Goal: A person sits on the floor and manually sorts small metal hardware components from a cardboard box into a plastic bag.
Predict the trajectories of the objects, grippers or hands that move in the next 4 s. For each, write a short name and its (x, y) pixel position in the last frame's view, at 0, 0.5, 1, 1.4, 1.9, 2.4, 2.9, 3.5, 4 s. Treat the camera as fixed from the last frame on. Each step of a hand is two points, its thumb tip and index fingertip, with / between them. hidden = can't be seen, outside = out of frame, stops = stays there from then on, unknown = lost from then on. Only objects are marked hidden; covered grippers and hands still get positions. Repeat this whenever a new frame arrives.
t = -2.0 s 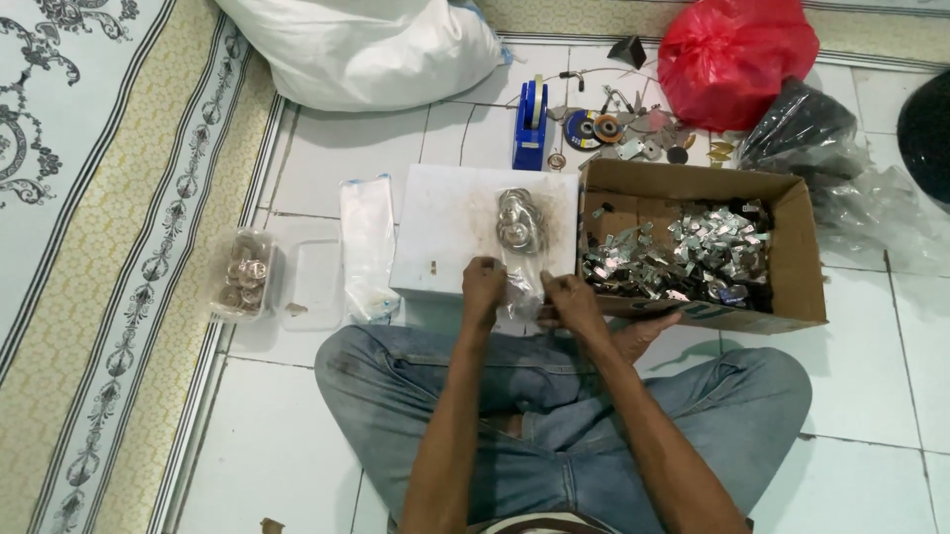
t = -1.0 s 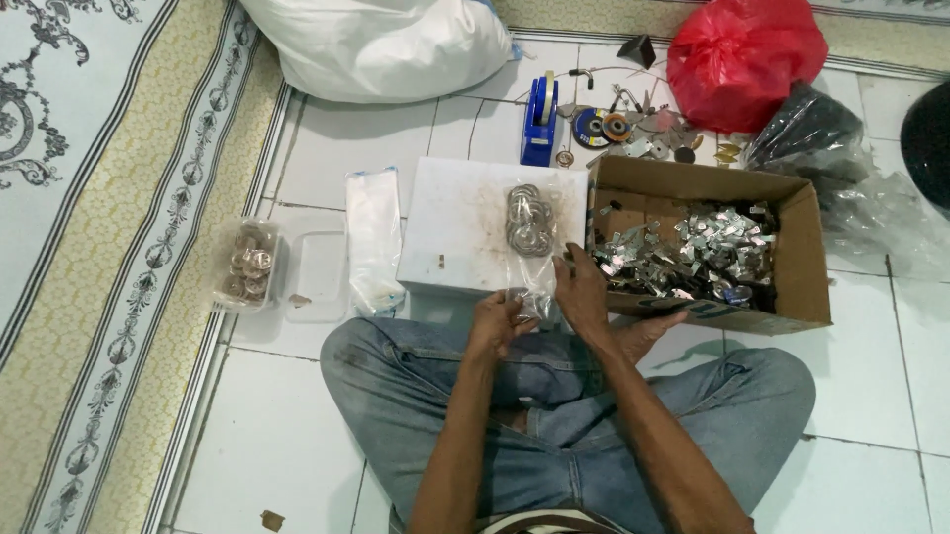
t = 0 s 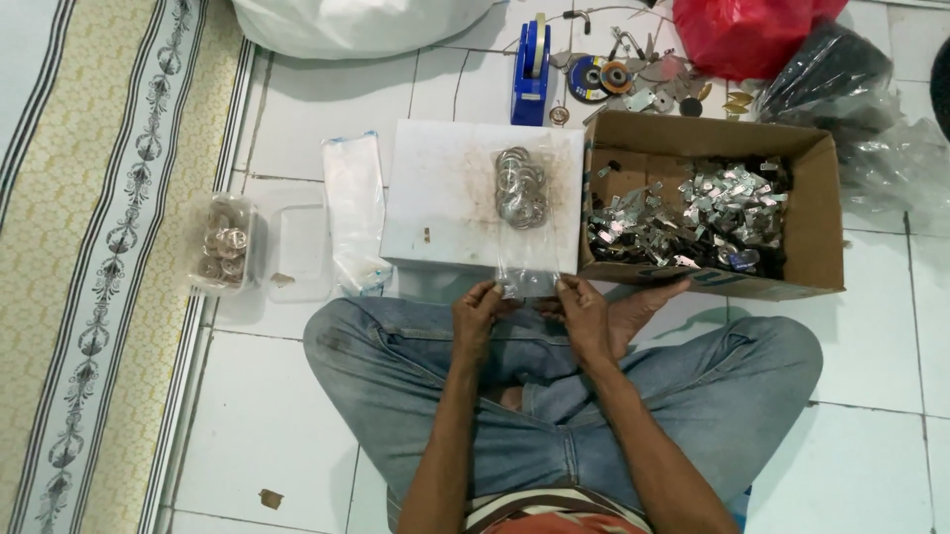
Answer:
clear plastic bag of metal rings: (522, 208) (516, 212) (520, 218) (520, 200) (516, 199) (516, 195) (518, 189) (526, 207) (528, 191)
left hand: (499, 286)/(502, 284) (500, 296)/(483, 274) (501, 302)/(513, 279) (507, 298)/(511, 280) (514, 289)/(522, 277) (515, 285)/(524, 274) (510, 285)/(521, 272) (517, 294)/(509, 253) (504, 234)/(515, 219)
right hand: (556, 282)/(551, 280) (545, 300)/(558, 262) (552, 298)/(546, 279) (490, 227)/(512, 197) (514, 186)/(531, 172) (537, 186)/(556, 156) (511, 200)/(510, 176) (562, 278)/(547, 249) (562, 228)/(547, 215)

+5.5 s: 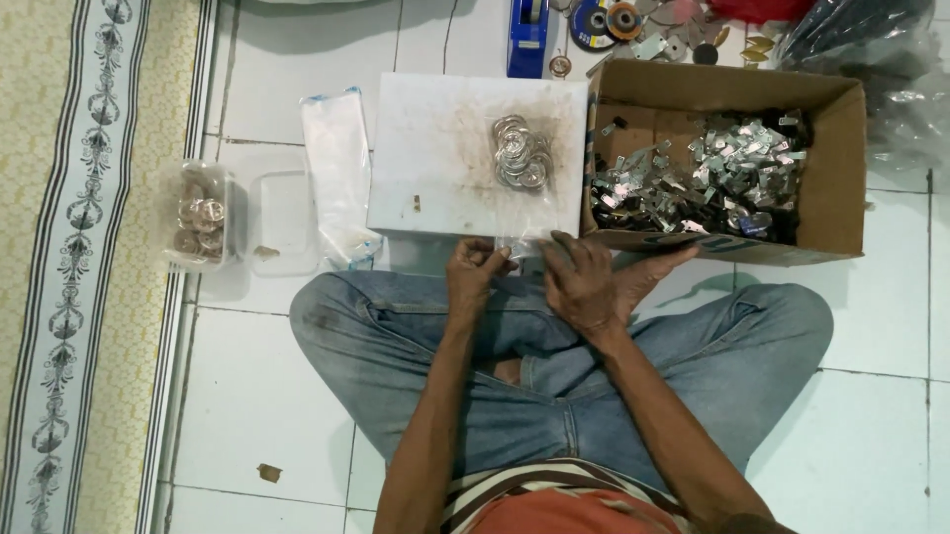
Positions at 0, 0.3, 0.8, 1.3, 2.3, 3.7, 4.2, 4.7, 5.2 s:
left hand: (505, 251)/(486, 246) (504, 249)/(480, 241) (506, 230)/(500, 229) (497, 211)/(494, 228) (503, 212)/(491, 229) (503, 204)/(488, 206) (531, 230)/(517, 207) (536, 242)/(524, 206) (533, 246)/(535, 205)
right hand: (549, 259)/(538, 240) (551, 252)/(529, 239) (544, 223)/(536, 212) (545, 213)/(557, 194) (548, 216)/(552, 206) (550, 204)/(551, 191) (549, 233)/(543, 201) stops

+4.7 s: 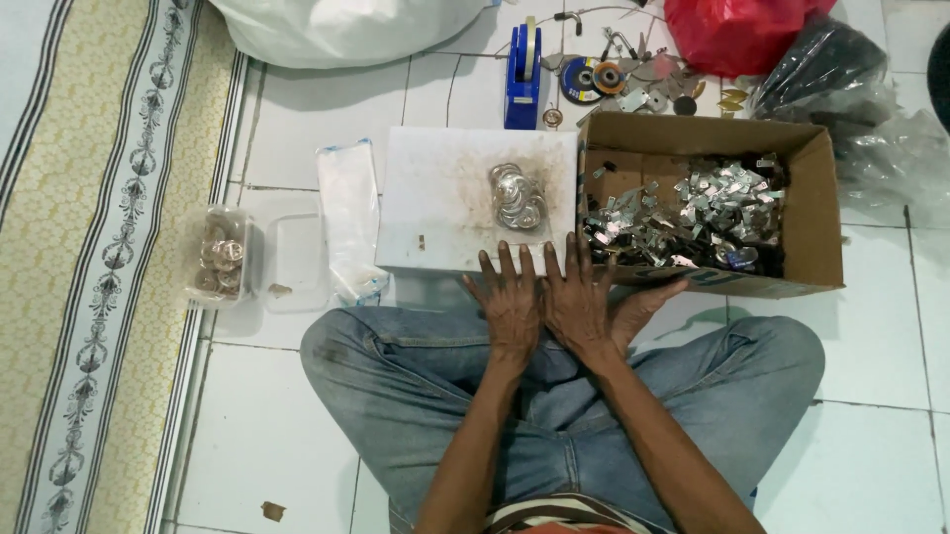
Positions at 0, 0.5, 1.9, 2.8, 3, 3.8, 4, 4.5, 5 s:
right hand: (543, 278)/(546, 242) (548, 276)/(550, 241) (538, 90)/(541, 91) (539, 94)/(544, 103) (539, 104)/(541, 108) (540, 105)/(544, 111) (541, 109)/(545, 112) (537, 107)/(541, 112) (538, 115)/(548, 113)

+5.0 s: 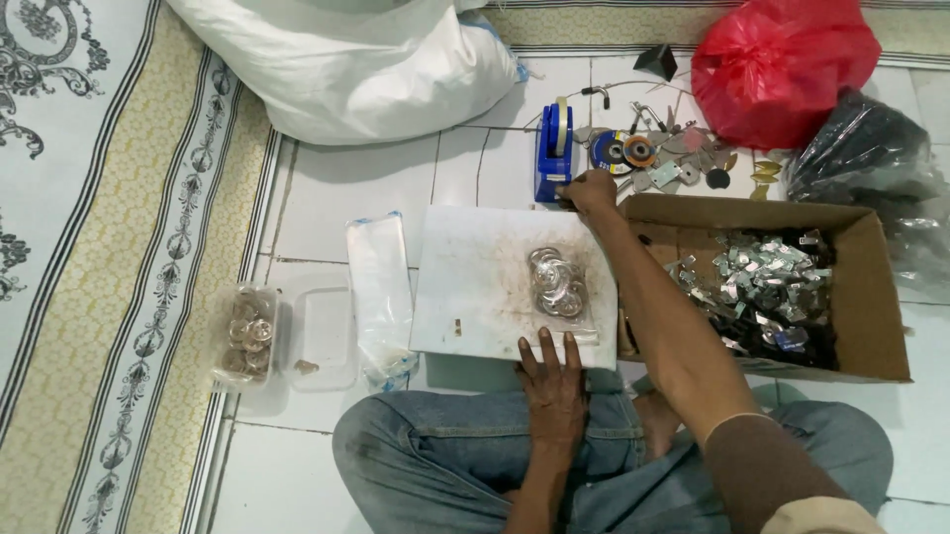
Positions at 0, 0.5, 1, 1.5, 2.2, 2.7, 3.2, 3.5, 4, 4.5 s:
right hand: (561, 194)/(571, 191) (580, 291)/(582, 283) (569, 331)/(567, 322) (568, 334)/(565, 324) (566, 325)/(581, 326) (562, 319)/(580, 323) (565, 325)/(588, 326) (574, 325)/(585, 344) (572, 325)/(586, 330) (565, 321)/(590, 325)

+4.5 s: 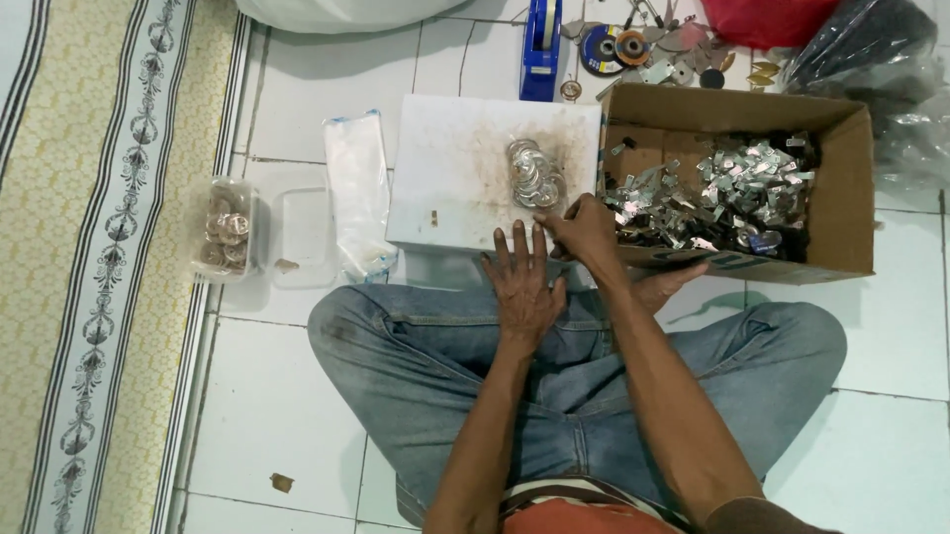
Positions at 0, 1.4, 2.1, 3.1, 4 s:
left hand: (561, 277)/(538, 226) (516, 233)/(524, 183) (522, 193)/(528, 208) (539, 222)/(534, 188) (553, 195)/(548, 197)
right hand: (544, 215)/(569, 222) (558, 198)/(548, 221) (567, 169)/(570, 177) (570, 192)/(574, 163) (560, 202)/(566, 187)

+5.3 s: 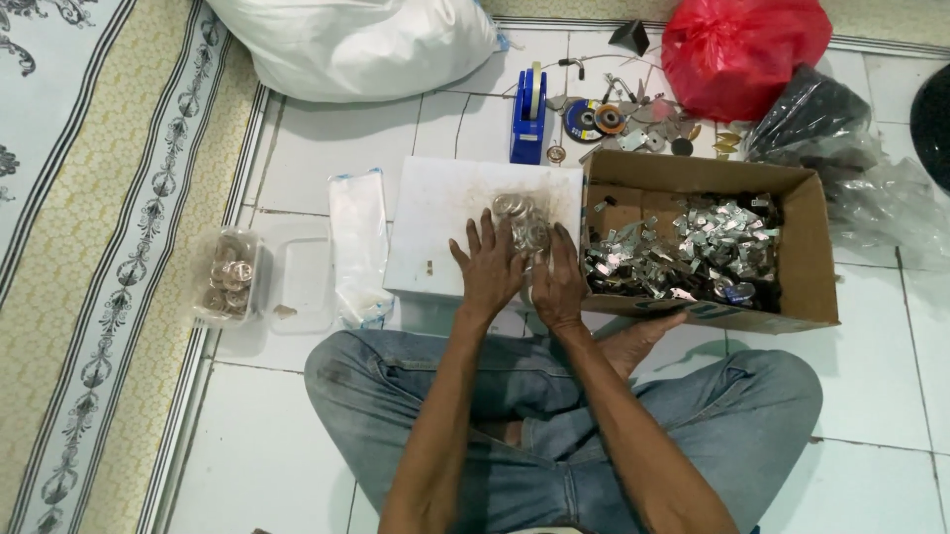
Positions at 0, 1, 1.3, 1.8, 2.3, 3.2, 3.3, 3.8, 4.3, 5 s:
clear plastic bag of metal rings: (521, 225) (506, 216) (502, 219) (503, 237) (497, 231) (504, 242) (502, 247) (502, 251) (477, 252) (404, 257)
left hand: (523, 253)/(508, 220) (537, 281)/(519, 245) (548, 279)/(533, 250) (454, 267)/(463, 253) (503, 267)/(486, 241) (485, 242)/(477, 247) (487, 251)/(467, 251) (470, 253)/(478, 249) (474, 274)/(467, 253) (375, 259)/(385, 263)
right hand: (542, 256)/(546, 229) (525, 234)/(519, 208) (519, 205)/(506, 178) (554, 220)/(557, 212) (505, 256)/(514, 231) (525, 224)/(528, 227) (534, 224)/(537, 227) (543, 241)/(539, 228) (514, 240)/(508, 210) (425, 239)/(423, 222)

